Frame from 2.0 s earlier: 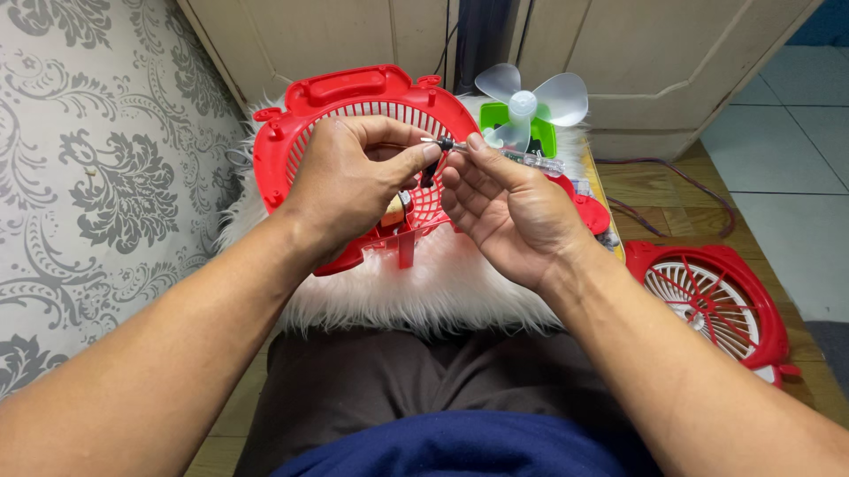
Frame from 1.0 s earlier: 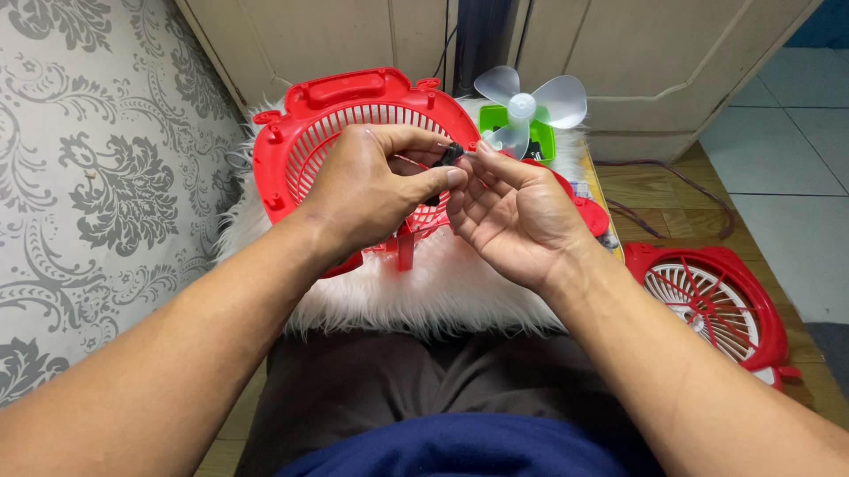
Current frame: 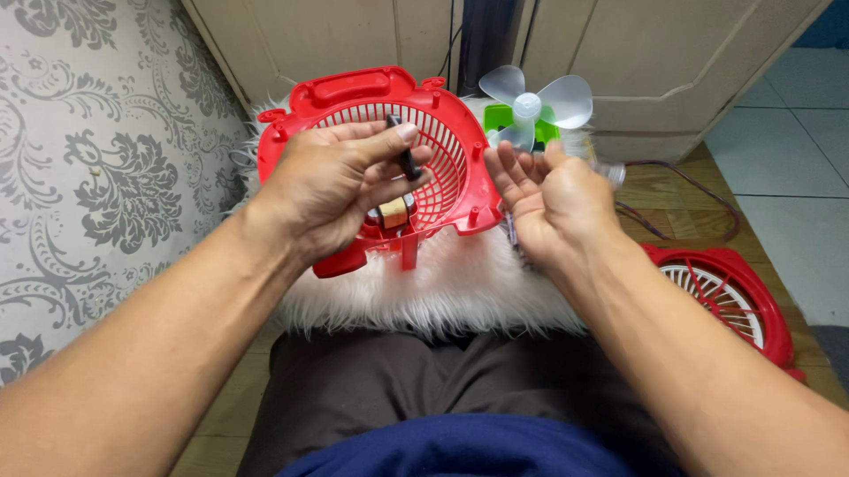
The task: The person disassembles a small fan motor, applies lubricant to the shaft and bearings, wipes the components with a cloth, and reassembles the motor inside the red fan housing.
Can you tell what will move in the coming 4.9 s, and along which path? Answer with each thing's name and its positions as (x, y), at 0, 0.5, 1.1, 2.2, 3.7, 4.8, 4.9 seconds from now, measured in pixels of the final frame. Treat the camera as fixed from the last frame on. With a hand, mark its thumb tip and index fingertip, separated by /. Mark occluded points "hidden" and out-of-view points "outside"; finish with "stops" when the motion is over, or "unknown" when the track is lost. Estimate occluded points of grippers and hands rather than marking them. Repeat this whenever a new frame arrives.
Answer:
black motor bearing bracket: (405, 150) (399, 156) (412, 152) (404, 145) (372, 173) (386, 176) (384, 174)
clear-handled screwdriver: (604, 172) (516, 136) (499, 131) (466, 166) (444, 193) (447, 162) (455, 161)
left hand: (398, 128)/(410, 132) (387, 127)/(396, 133) (396, 147)/(394, 141) (408, 159)/(393, 153) (362, 150)/(371, 163) (380, 185)/(384, 174) (381, 177)/(382, 170)
right hand: (551, 139)/(531, 150) (471, 135)/(452, 145) (443, 145)/(449, 146) (455, 167)/(461, 178) (433, 198)/(443, 195) (412, 171)/(432, 154) (422, 165)/(446, 151)

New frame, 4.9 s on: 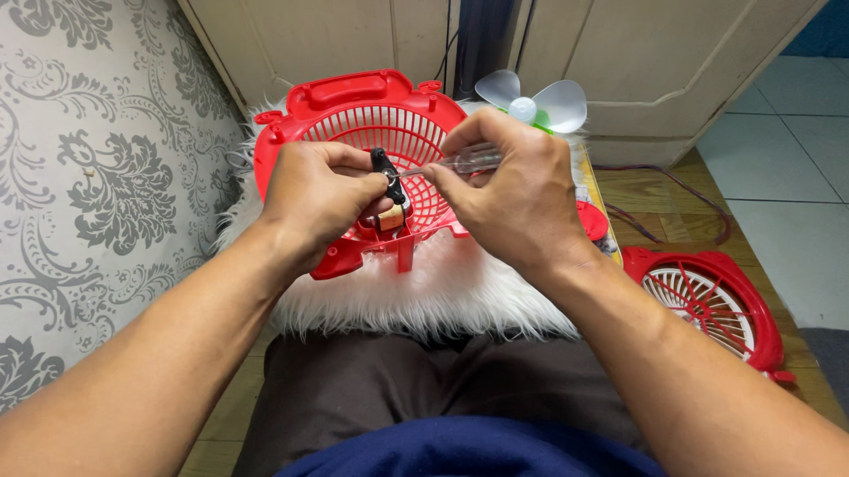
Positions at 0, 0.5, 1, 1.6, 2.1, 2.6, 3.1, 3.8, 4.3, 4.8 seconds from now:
black motor bearing bracket: (387, 175) (411, 168) (393, 147) (379, 137) (396, 130) (397, 97) (403, 88) (403, 87) (394, 93) (433, 104)
clear-handled screwdriver: (459, 163) (463, 150) (487, 117) (468, 139) (478, 138) (439, 161) (438, 152) (438, 152) (438, 154) (455, 145)
left hand: (384, 178)/(385, 171) (396, 180)/(406, 152) (388, 152)/(406, 149) (385, 150)/(392, 144) (399, 148)/(388, 130) (406, 117)/(393, 84) (393, 109)/(376, 106) (387, 102)/(376, 112) (383, 110)/(388, 101) (415, 131)/(411, 86)
right hand: (426, 166)/(450, 153) (423, 163)/(436, 138) (482, 119)/(485, 109) (482, 130)/(473, 133) (487, 132)/(489, 130) (444, 176)/(450, 165) (443, 174)/(449, 158) (443, 179)/(451, 158) (444, 178)/(453, 157) (464, 172)/(472, 153)

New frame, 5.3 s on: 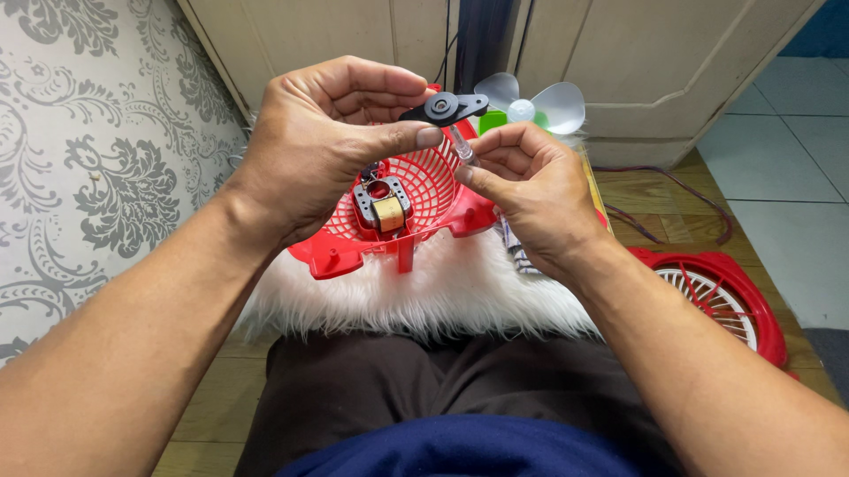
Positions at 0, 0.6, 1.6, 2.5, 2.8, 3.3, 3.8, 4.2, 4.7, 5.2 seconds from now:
black motor bearing bracket: (444, 107) (449, 91) (379, 123) (397, 161) (394, 163) (391, 161) (389, 160) (385, 162) (389, 160) (414, 157)
clear-handled screwdriver: (460, 144) (458, 143) (459, 149) (457, 126) (462, 124) (459, 125) (447, 132) (434, 148) (542, 84) (453, 148)
left hand: (424, 131)/(424, 91) (425, 109)/(429, 100) (364, 127)/(378, 134) (391, 171)/(391, 177) (385, 163)/(386, 176) (382, 162)/(388, 172) (382, 163)/(383, 175) (380, 174)/(377, 180) (380, 161)/(389, 172) (396, 162)/(404, 176)
right hand: (465, 171)/(473, 148) (461, 174)/(472, 149) (459, 146)/(464, 138) (429, 139)/(442, 116) (433, 137)/(446, 113) (430, 137)/(443, 113) (415, 151)/(426, 124) (405, 169)/(407, 141) (509, 75)/(503, 95) (413, 160)/(415, 166)

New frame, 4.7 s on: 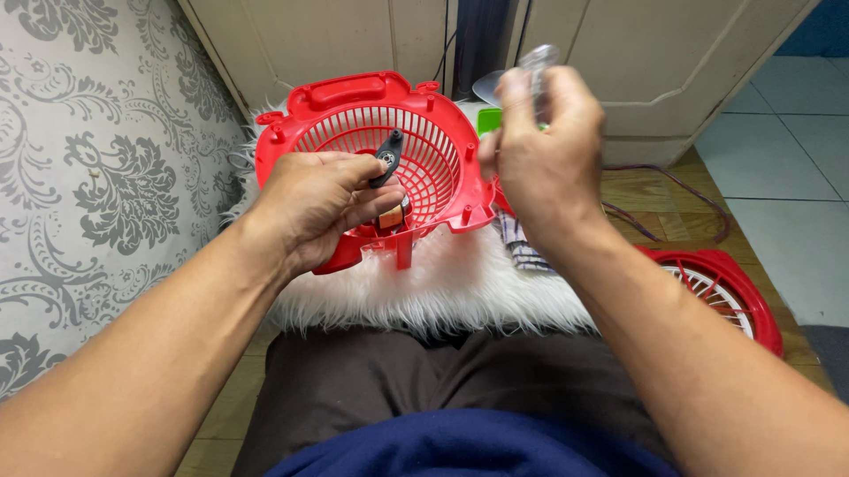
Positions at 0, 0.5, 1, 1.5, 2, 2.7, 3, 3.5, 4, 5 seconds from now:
black motor bearing bracket: (386, 159) (410, 156) (407, 164) (481, 133) (494, 134) hidden hidden hidden hidden hidden
clear-handled screwdriver: (537, 82) (449, 146) (440, 153) (528, 122) (519, 125) (536, 100) (499, 177) (486, 248) stops
motor stator with yellow coil: (390, 212) (390, 212) (390, 212) (385, 204) (378, 197) (372, 183) (373, 182) (373, 181) (372, 187) (369, 180)
small red plastic cover: (504, 201) (504, 201) (504, 201) (504, 201) (504, 201) (504, 201) (504, 201) (515, 163) (500, 82) hidden
checkered cloth: (524, 245) (524, 245) (524, 245) (524, 245) (524, 245) (524, 245) (524, 245) (524, 245) (524, 245) (536, 189)
left hand: (377, 160)/(386, 171) (393, 161)/(401, 175) (396, 167)/(405, 185) (383, 209)/(355, 171) (382, 233)/(356, 184) (386, 221)/(353, 186) (374, 223)/(350, 175) (379, 216)/(350, 170) (380, 222)/(355, 172) (371, 207)/(349, 171)
right hand: (504, 73)/(498, 93) (410, 159)/(412, 165) (403, 171)/(406, 174) (497, 134)/(509, 133) (498, 141)/(521, 134) (518, 100)/(535, 105) (498, 195)/(510, 184) (493, 195)/(542, 143) (494, 139)/(522, 74) (501, 233)/(548, 189)

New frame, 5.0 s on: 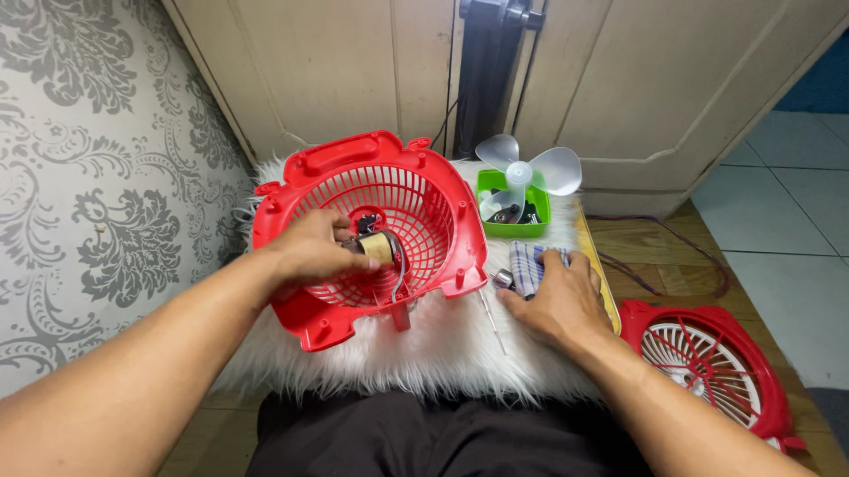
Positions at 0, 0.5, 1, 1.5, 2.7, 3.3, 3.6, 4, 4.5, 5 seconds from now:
motor stator with yellow coil: (374, 248) (341, 217) (358, 224) (360, 213) (365, 227) (369, 224) (367, 221) (374, 227) (383, 218) (386, 211)
checkered cloth: (536, 268) (553, 258) (475, 239) (370, 220) (389, 274) (392, 267) (381, 239) (409, 261) (415, 261) (416, 250)
left hand: (375, 266)/(354, 228) (324, 196)/(359, 199) (349, 200)/(361, 198) (358, 195)/(378, 210) (361, 193)/(390, 202) (353, 198)/(393, 213) (359, 203)/(388, 216) (362, 205)/(388, 217) (386, 204)/(405, 218) (386, 190)/(403, 203)
right hand: (501, 295)/(547, 252) (561, 268)/(567, 253) (474, 212)/(474, 195) (371, 232)/(371, 218) (393, 248)/(379, 220) (398, 246)/(386, 221) (385, 241)/(378, 220) (403, 221)/(410, 216) (403, 213)/(398, 231) (413, 201)/(415, 206)

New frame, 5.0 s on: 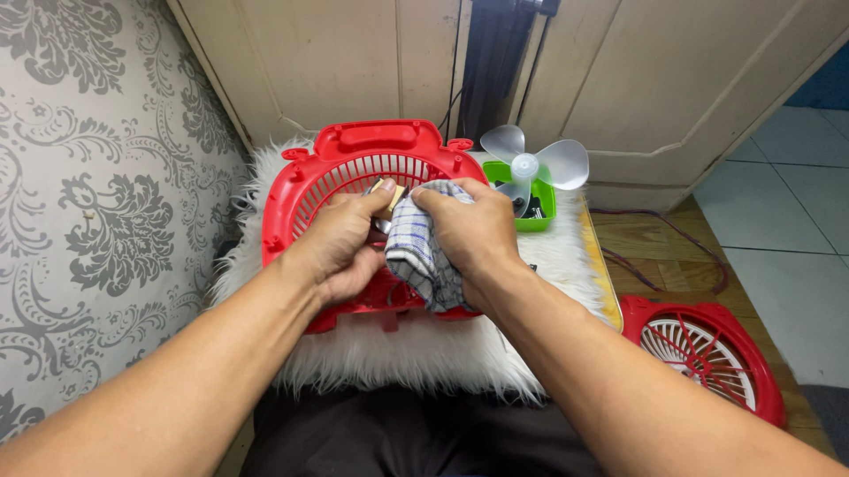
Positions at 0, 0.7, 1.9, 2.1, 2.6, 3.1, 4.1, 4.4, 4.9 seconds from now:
motor stator with yellow coil: (389, 204) (374, 217) (367, 214) (367, 215) (364, 216) (368, 213) (367, 204) stops
checkered cloth: (422, 249) (407, 268) (394, 265) (393, 261) (394, 264) (407, 248) (416, 263) (399, 271) (405, 253)
left hand: (389, 182)/(407, 195) (376, 189)/(394, 205) (370, 187)/(386, 201) (373, 188)/(387, 201) (368, 189)/(390, 199) (367, 188)/(396, 199) (365, 170)/(379, 189) (357, 171)/(372, 188) (356, 158)/(381, 184)
right hand: (418, 195)/(419, 200) (387, 227)/(398, 214) (388, 217)/(387, 205) (391, 209)/(389, 197) (386, 214)/(392, 200) (398, 198)/(405, 190) (390, 227)/(404, 217) (385, 228)/(395, 220) (395, 214)/(391, 197)

